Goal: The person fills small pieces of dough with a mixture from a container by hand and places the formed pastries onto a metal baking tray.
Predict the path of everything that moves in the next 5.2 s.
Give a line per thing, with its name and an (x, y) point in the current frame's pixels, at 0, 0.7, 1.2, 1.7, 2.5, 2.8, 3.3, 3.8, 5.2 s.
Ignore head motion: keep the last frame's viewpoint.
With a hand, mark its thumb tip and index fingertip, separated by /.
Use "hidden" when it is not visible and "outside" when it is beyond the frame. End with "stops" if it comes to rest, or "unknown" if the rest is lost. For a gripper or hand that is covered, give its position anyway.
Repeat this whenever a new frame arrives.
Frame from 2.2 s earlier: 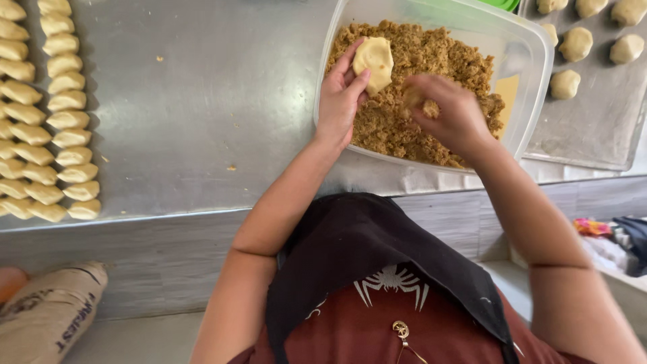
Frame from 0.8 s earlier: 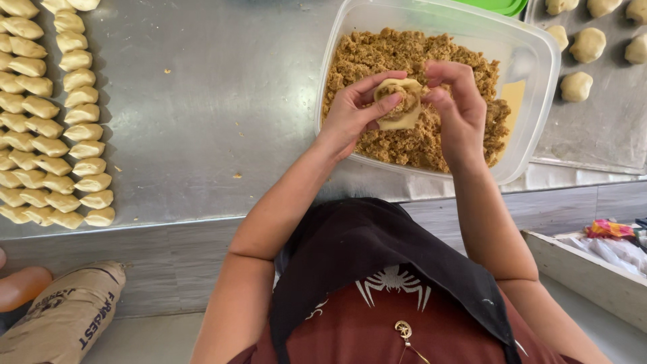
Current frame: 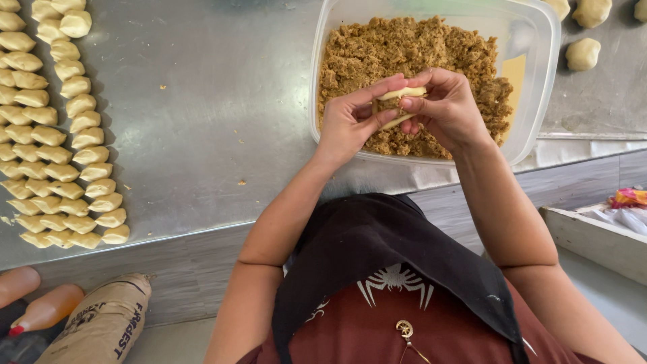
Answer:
pale dough piece: (400, 105) (396, 91) (352, 116) (278, 141) (273, 143) (276, 146) (281, 142) (268, 140) (640, 52)
left hand: (395, 113)/(401, 82) (389, 117)/(391, 87) (342, 133)/(340, 104) (273, 140)/(267, 128) (274, 158)/(268, 133) (274, 160)/(266, 135) (273, 145)/(268, 140) (226, 145)/(217, 132) (491, 121)/(499, 118)
right hand: (406, 99)/(406, 88) (412, 105)/(404, 77) (367, 128)/(367, 110) (276, 144)/(261, 137) (269, 151)/(263, 145) (276, 150)/(265, 142) (278, 147)/(278, 143) (255, 176)/(244, 144) outside

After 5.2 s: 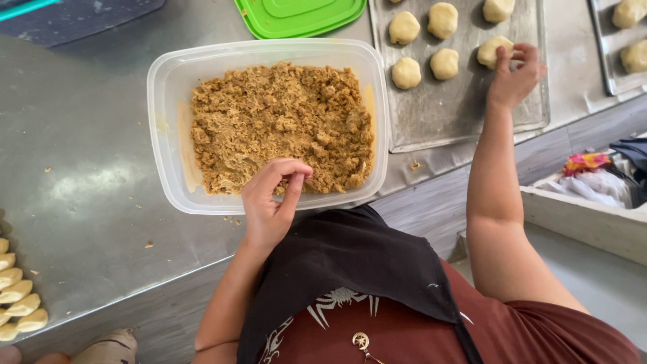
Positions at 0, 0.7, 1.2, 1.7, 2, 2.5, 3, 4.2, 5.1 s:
pale dough piece: (494, 53) (459, 92) stops
pale dough piece: hidden hidden outside outside (164, 249) (251, 183) (292, 181) (266, 152) (269, 153)
left hand: (301, 171)/(306, 169) (72, 191)/(66, 185) (9, 150)/outside outside (170, 241)/(167, 228) (230, 175)/(223, 168) (292, 178)/(290, 171) (265, 158)/(255, 142) (266, 156)/(256, 142)
right hand: (500, 47)/(516, 47) (203, 230)/(190, 226) (187, 247)/(184, 239) (188, 229)/(192, 229) (158, 257)/(160, 227) (262, 174)/(268, 171) (348, 198)/(337, 153) (317, 159)/(302, 131) (308, 166)/(306, 145)

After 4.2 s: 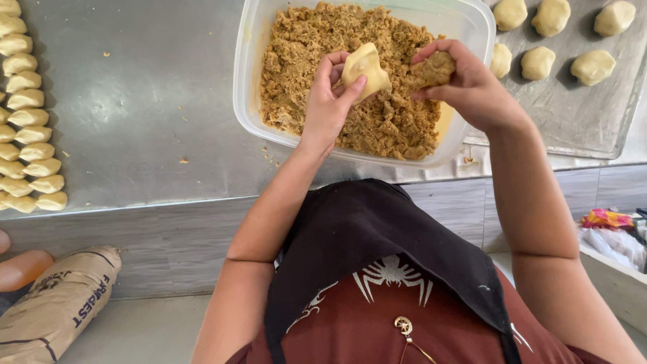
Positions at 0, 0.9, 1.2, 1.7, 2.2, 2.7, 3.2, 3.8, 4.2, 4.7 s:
pale dough piece: (365, 73) (367, 75) (369, 77) (373, 85) (388, 94) (402, 90) (316, 121) (226, 128) (219, 120) (226, 120)
left hand: (364, 78)/(353, 60) (365, 77)/(356, 60) (367, 82)/(360, 55) (368, 85)/(373, 58) (385, 104)/(393, 75) (394, 112)/(407, 95) (316, 127)/(313, 98) (237, 118)/(221, 110) (228, 120)/(225, 100) (228, 122)/(224, 118)
right hand: (425, 92)/(420, 55) (410, 99)/(417, 74) (420, 90)/(411, 55) (385, 104)/(380, 74) (399, 100)/(394, 75) (410, 89)/(413, 93) (335, 138)/(330, 98) (242, 117)/(222, 111) (228, 137)/(207, 108) (239, 120)/(234, 91)

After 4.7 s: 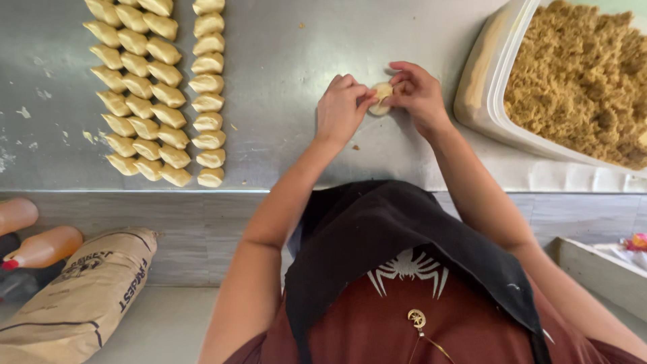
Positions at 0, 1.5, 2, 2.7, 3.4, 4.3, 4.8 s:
pale dough piece: (381, 98) (472, 89) outside outside outside stops
pale dough piece: hidden outside (631, 192) (594, 146) (587, 142) (559, 108) (558, 104)
left hand: (376, 101)/(371, 96) outside (619, 197)/(636, 175) (600, 147)/(603, 124) (584, 133)/(587, 119) (567, 94)/(558, 93) (554, 102)/(563, 82)
right hand: (387, 101)/(390, 70) (504, 81)/(491, 59) outside outside (602, 142)/(618, 123) (591, 155)/(590, 125) (627, 120)/(641, 101)

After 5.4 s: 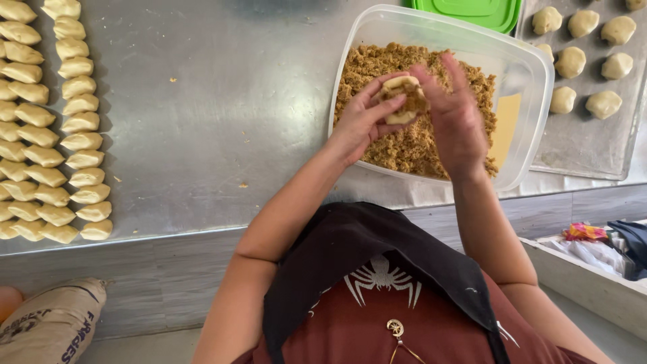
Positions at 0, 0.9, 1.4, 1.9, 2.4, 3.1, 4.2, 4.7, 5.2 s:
pale dough piece: (402, 99) (413, 124) (413, 112) (420, 112) (422, 111) (419, 123) (329, 160) (307, 160) (302, 159)
left hand: (402, 98)/(406, 79) (405, 126)/(419, 102) (399, 113)/(413, 92) (422, 137)/(429, 88) (423, 129)/(427, 92) (427, 139)/(432, 102) (316, 168)/(317, 143) (307, 159)/(300, 156) (305, 157)/(300, 156)
right hand: (440, 117)/(437, 61) (417, 125)/(435, 114) (416, 116)/(431, 105) (422, 107)/(433, 103) (433, 121)/(435, 98) (450, 115)/(448, 101) (341, 163)/(327, 153) (324, 175)/(304, 147) (311, 174)/(297, 158)

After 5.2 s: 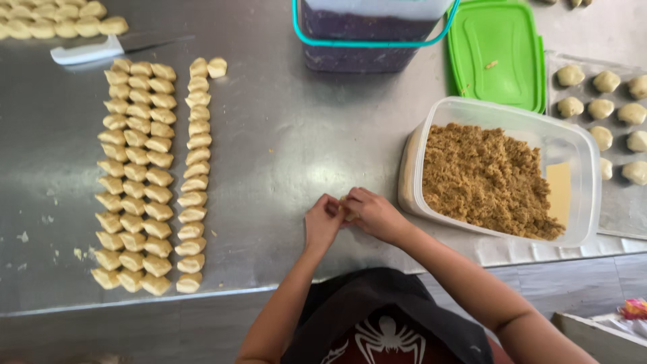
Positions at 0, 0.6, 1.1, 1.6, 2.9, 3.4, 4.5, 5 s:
pale dough piece: (345, 208) (348, 204) (350, 204) (353, 199) (362, 194) (500, 223) (573, 201) hidden
left hand: (346, 208)/(341, 207) (346, 214)/(342, 205) (348, 209)/(352, 190) (350, 203)/(348, 190) (355, 204)/(354, 184) (491, 225)/(487, 200) (428, 177)/(431, 170) (255, 119)/(250, 103)
right hand: (353, 221)/(342, 206) (352, 212)/(349, 206) (357, 208)/(353, 195) (361, 205)/(356, 190) (365, 203)/(363, 186) (506, 224)/(507, 205) (558, 186)/(560, 179) (384, 207)/(377, 195)

